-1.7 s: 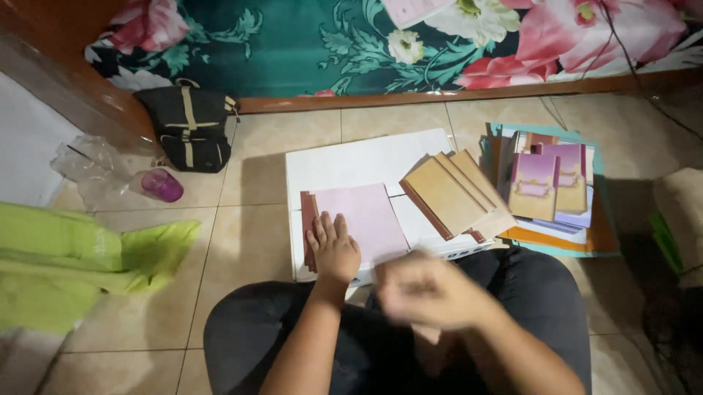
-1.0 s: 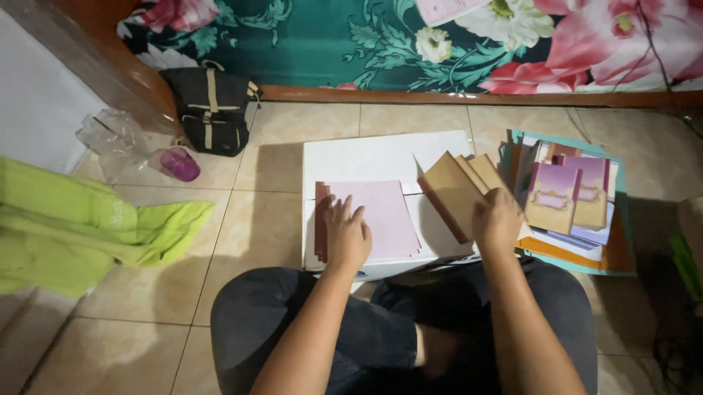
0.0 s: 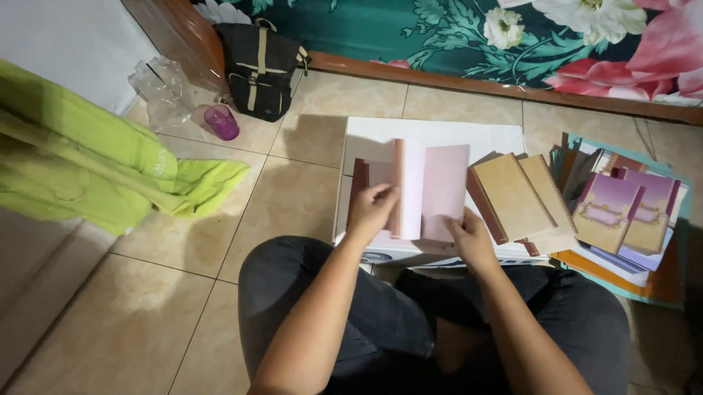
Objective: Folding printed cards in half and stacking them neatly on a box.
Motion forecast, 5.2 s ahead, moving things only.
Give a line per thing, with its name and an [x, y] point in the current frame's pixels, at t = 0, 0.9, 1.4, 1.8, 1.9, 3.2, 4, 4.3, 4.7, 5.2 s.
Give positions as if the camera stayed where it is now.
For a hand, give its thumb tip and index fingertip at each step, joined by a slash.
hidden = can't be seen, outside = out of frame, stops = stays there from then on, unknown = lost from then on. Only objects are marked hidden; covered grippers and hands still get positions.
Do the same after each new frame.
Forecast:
tan card with pink inside: [428, 191] [390, 199] [399, 196] [399, 196] [399, 196] [399, 196] hidden hidden hidden hidden
tan card with pink inside: [510, 199] [510, 199] [510, 199] [510, 199] [501, 193] [429, 197] [402, 202] [395, 207] [382, 204] [392, 199]
left hand: [400, 192]/[395, 192] [388, 212]/[385, 190] [387, 211]/[383, 186] [391, 214]/[393, 194] [394, 212]/[399, 195] [419, 198]/[414, 209] [367, 197]/[362, 204] [384, 213]/[380, 187] [396, 217]/[394, 196] [385, 215]/[380, 191]
right hand: [447, 220]/[448, 208] [405, 220]/[401, 201] [410, 240]/[397, 218] [491, 217]/[507, 197] [498, 222]/[526, 186] [429, 229]/[428, 220] [444, 226]/[447, 203] [439, 229]/[443, 204] [429, 232]/[425, 208] [394, 213]/[390, 183]

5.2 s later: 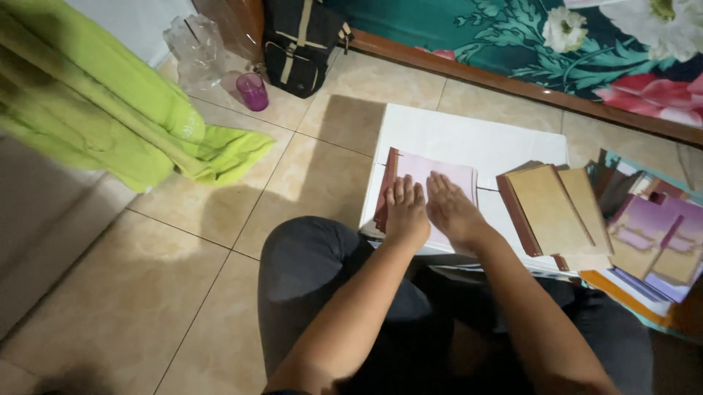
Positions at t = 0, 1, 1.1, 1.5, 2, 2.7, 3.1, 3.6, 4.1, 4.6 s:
tan card with pink inside: [543, 210] [543, 210] [543, 210] [543, 207] [522, 191] [478, 199] [455, 203] [444, 199] [467, 197] [467, 197]
left hand: [421, 210]/[419, 185] [415, 214]/[422, 185] [416, 213]/[422, 184] [416, 213]/[422, 184] [464, 207]/[453, 188] [448, 202]/[449, 198] [400, 202]/[387, 187] [410, 205]/[402, 180] [406, 200]/[403, 176] [405, 200]/[405, 175]
right hand: [430, 210]/[430, 178] [493, 240]/[498, 241] [532, 234]/[563, 208] [544, 227]/[587, 206] [543, 215]/[543, 215] [494, 221]/[499, 223] [478, 241]/[489, 214] [436, 213]/[436, 190] [441, 245]/[434, 216] [516, 217]/[563, 203]

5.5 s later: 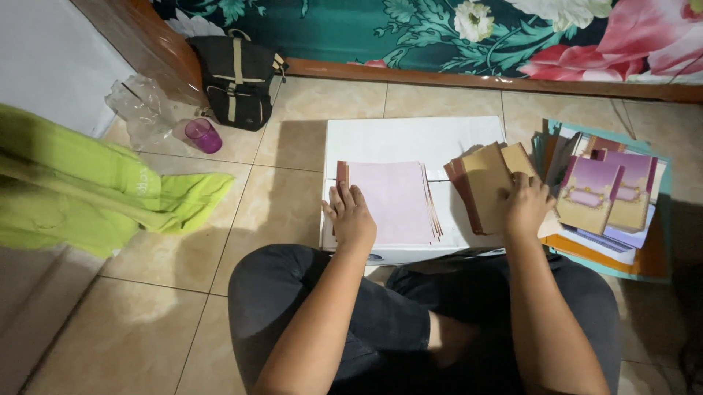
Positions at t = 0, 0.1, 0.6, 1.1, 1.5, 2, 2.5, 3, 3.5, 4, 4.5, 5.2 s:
tan card with pink inside: [490, 187] [487, 183] [503, 186] [425, 199] [398, 210] [380, 206] [372, 206] [374, 193] [374, 193] [374, 193] [374, 193] hidden
tan card with pink inside: hidden hidden [470, 192] [470, 192] [470, 192] [470, 192] [470, 192] [470, 192] [476, 186] [434, 180] [405, 188] [365, 209]
left hand: [358, 215]/[354, 189] [358, 213]/[353, 190] [378, 206]/[380, 195] [407, 202]/[410, 205] [402, 211]/[408, 205] [349, 209]/[342, 205] [364, 208]/[356, 189] [363, 205]/[355, 186] [364, 205]/[355, 186] [410, 206]/[408, 200] [382, 203]/[383, 199] [352, 215]/[352, 189]
right hand: [499, 194]/[515, 176] [507, 185]/[512, 184] [529, 185]/[538, 184] [443, 199]/[455, 194] [430, 201]/[412, 193] [424, 222]/[437, 195] [390, 219]/[385, 199] [395, 248]/[383, 224] [469, 211]/[509, 184] [459, 191]/[462, 184] [433, 209]/[437, 200] [401, 230]/[395, 214]

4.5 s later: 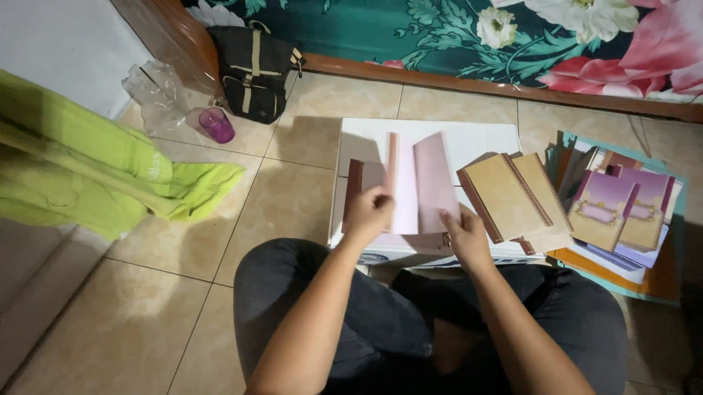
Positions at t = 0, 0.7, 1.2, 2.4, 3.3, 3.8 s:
tan card with pink inside: [421, 187] [378, 205] [373, 196] [373, 196] [373, 196] hidden
tan card with pink inside: [501, 199] [501, 199] [501, 199] [497, 179] [424, 187] [391, 204]
left hand: [391, 202]/[392, 199] [360, 213]/[361, 187] [361, 209]/[360, 185] [393, 206]/[395, 195] [392, 200]/[394, 205] [362, 207]/[355, 180]
right hand: [442, 211]/[447, 202] [408, 230]/[403, 215] [389, 226]/[385, 200] [504, 198]/[530, 183] [445, 218]/[445, 212] [433, 233]/[434, 211]

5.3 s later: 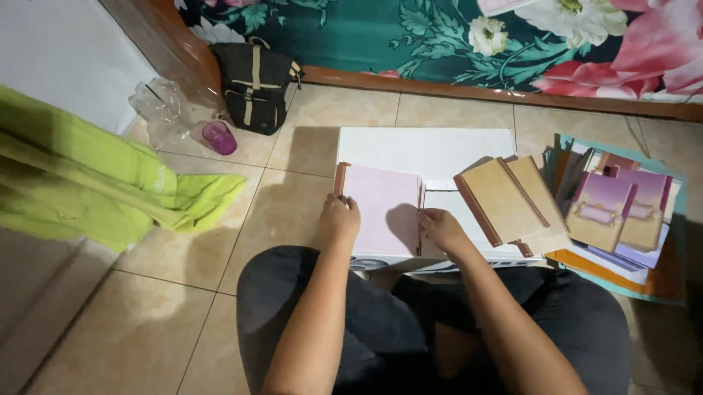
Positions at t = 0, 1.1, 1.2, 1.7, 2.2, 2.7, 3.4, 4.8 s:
tan card with pink inside: [379, 210] [375, 207] [377, 205] [436, 182] [423, 195] [420, 190] [397, 206] [370, 189]
stack of opened pink cards: [379, 211] [373, 209] [374, 207] [433, 183] [422, 198] [419, 191] [395, 208] [393, 210]
tan card with pink inside: [498, 202] [498, 202] [498, 202] [498, 202] [498, 202] [498, 202] [498, 202] [418, 192]
left hand: [350, 199]/[339, 201] [338, 202]/[325, 197] [342, 200]/[327, 194] [381, 195]/[379, 179] [381, 194]/[386, 177] [382, 197]/[376, 190] [409, 218]/[400, 195] [421, 202]/[405, 228]
right hand: [418, 216]/[420, 213] [424, 217]/[420, 216] [427, 217]/[422, 216] [462, 198]/[463, 191] [457, 208]/[458, 171] [447, 209]/[456, 189] [430, 217]/[441, 195] [436, 202]/[437, 195]

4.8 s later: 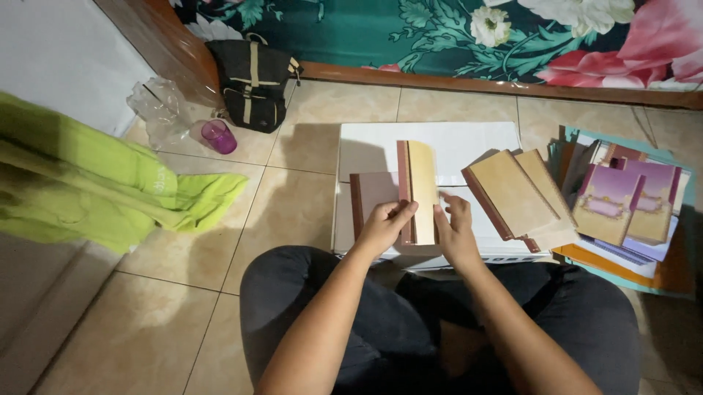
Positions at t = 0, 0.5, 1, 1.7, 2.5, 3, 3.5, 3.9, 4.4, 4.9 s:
tan card with pink inside: [417, 192] [413, 208] [398, 210] [391, 204] [391, 204] [391, 204] [391, 204] [391, 204] hidden hidden
tan card with pink inside: [509, 195] [509, 195] [509, 195] [509, 195] [503, 188] [512, 185] [484, 170] [414, 192] [396, 209] [390, 209]
left hand: [421, 202]/[406, 228] [386, 212]/[381, 229] [365, 217]/[353, 213] [372, 217]/[370, 206] [372, 215]/[373, 199] [374, 219]/[373, 200] [408, 205]/[403, 194] [419, 212]/[413, 227] [367, 218]/[362, 222] [374, 212]/[358, 193]
right hand: [437, 201]/[438, 193] [445, 221]/[446, 199] [438, 226]/[443, 203] [385, 210]/[389, 184] [503, 208]/[539, 184] [515, 210]/[552, 186] [512, 190]/[514, 190] [435, 209]/[433, 205] [434, 227]/[443, 204] [429, 235]/[433, 221]

